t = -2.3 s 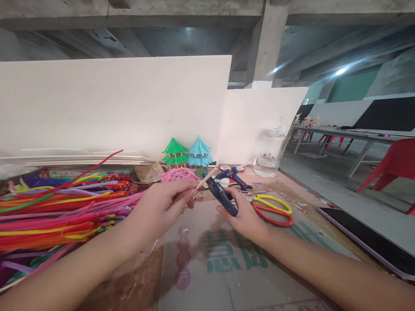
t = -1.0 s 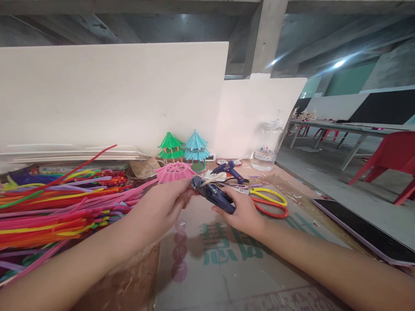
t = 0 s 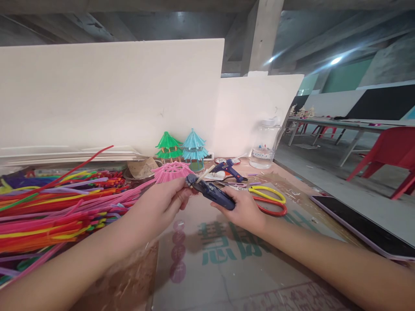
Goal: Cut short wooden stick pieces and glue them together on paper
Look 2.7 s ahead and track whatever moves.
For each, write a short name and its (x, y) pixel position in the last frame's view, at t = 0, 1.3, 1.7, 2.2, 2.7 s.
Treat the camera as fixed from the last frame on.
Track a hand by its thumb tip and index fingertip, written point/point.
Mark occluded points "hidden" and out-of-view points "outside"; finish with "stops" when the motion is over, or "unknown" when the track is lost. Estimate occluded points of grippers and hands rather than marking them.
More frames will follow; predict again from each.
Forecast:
dark blue hand cutter: (211, 192) (214, 192) (214, 187) (212, 186) (220, 174)
short wooden stick: (198, 180) (195, 211) (195, 217) (194, 226) hidden
left hand: (185, 190)/(183, 204) (194, 211)/(191, 222) (162, 206)/(170, 208) (185, 230)/(188, 237) (207, 201)/(206, 191)
right hand: (211, 202)/(213, 197) (211, 199)/(213, 197) (211, 195)/(213, 195) (210, 197)/(212, 196) (215, 185)/(217, 186)

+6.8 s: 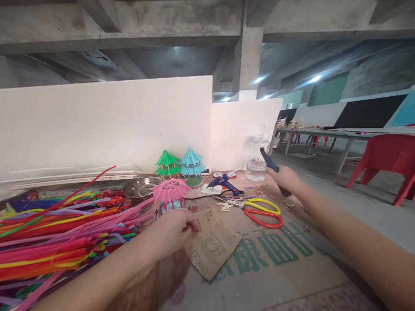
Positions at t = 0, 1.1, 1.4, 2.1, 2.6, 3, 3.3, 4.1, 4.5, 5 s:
dark blue hand cutter: (274, 170) (236, 204) (233, 207) (239, 200) (275, 155) (258, 184) (264, 195) stops
yellow sandpaper sheet with printed back: (211, 243) hidden hidden hidden (211, 233) (209, 239) (214, 260) (206, 234) (207, 247) (205, 251)
left hand: (183, 229)/(196, 234) (227, 253)/(223, 239) (217, 239)/(218, 242) (220, 242)/(226, 244) (203, 228)/(202, 232) (200, 265)/(209, 247) (207, 292)/(209, 274) (193, 226)/(197, 213) (193, 236)/(199, 241) (202, 242)/(204, 242)
right hand: (259, 163)/(266, 172) (221, 191)/(225, 214) (218, 195)/(221, 211) (223, 191)/(221, 213) (254, 156)/(260, 163) (261, 193)/(258, 183) (245, 196)/(247, 199) unknown

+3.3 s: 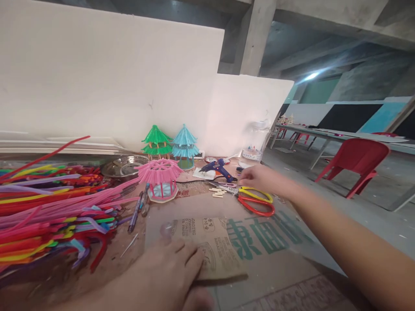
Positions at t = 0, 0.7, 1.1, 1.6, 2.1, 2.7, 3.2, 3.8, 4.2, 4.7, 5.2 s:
yellow sandpaper sheet with printed back: (204, 249) (199, 223) (197, 234) (194, 239) stops
short wooden stick: hidden hidden hidden (196, 227) (193, 223) (197, 222) (201, 215) (204, 218) hidden hidden hidden
left hand: (195, 283)/(198, 263) (184, 214)/(189, 199) (182, 223)/(188, 228) (192, 230)/(193, 230) (187, 225)/(184, 235) (189, 233)/(192, 224) (190, 238)/(194, 224) (191, 239)/(194, 223) stops

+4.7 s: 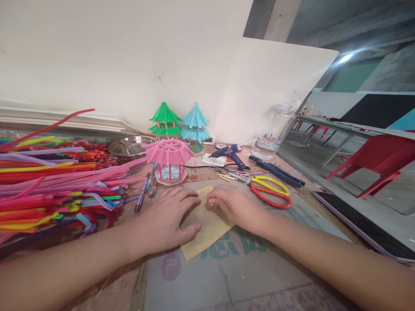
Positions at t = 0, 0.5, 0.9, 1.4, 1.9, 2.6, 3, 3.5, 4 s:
short wooden stick: hidden hidden hidden hidden (205, 210) (205, 203) (208, 203) (214, 204) hidden
left hand: (197, 225)/(201, 206) (196, 225)/(201, 206) (195, 225)/(201, 208) (195, 224)/(202, 207) (199, 213)/(198, 214) (197, 212)/(199, 204) (193, 224)/(203, 213) (202, 237)/(204, 210) (200, 237)/(204, 211)
right hand: (207, 206)/(205, 218) (207, 207)/(205, 218) (207, 208)/(204, 218) (206, 209)/(204, 219) (206, 209)/(203, 205) (205, 209)/(201, 202) (209, 204)/(208, 198) (211, 207)/(210, 211) (209, 214)/(209, 222)

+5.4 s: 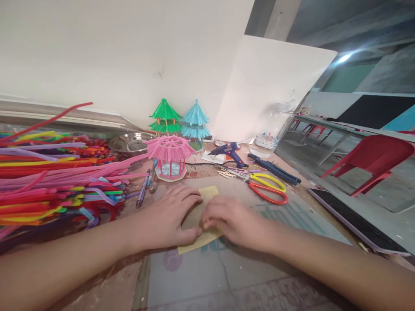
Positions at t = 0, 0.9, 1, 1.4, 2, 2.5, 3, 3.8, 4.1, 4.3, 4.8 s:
short wooden stick: hidden (218, 193) (215, 194) (214, 194) (217, 193) (213, 203) hidden hidden hidden hidden hidden
right hand: (205, 211)/(205, 221) (218, 187)/(215, 194) (217, 191)/(210, 190) (217, 192)/(207, 191) (216, 185)/(219, 190) (214, 201)/(215, 203) (214, 204)/(209, 208) (206, 206)/(207, 215) (206, 204)/(207, 211) (206, 202)/(206, 209) (204, 200)/(205, 207)

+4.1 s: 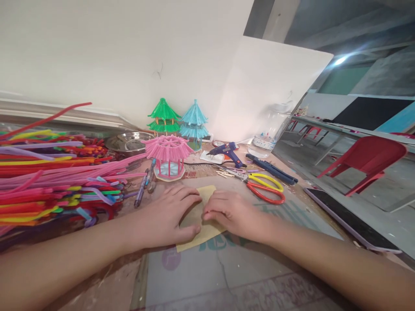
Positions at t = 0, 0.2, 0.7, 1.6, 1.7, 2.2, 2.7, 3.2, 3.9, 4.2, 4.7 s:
short wooden stick: hidden hidden hidden hidden hidden (209, 188) (215, 186) (214, 195) hidden hidden hidden
left hand: (198, 228)/(202, 205) (197, 228)/(201, 206) (197, 228)/(202, 199) (197, 229)/(202, 198) (197, 229)/(202, 198) (196, 229)/(201, 194) (196, 229)/(202, 196) (198, 229)/(203, 198) (201, 232)/(203, 202) stops
right hand: (204, 204)/(205, 211) (204, 202)/(204, 209) (202, 200)/(203, 207) (200, 202)/(201, 207) (199, 202)/(201, 208) (208, 187)/(210, 190) (216, 185)/(212, 187) (213, 185)/(217, 188) (208, 209)/(209, 216) stops

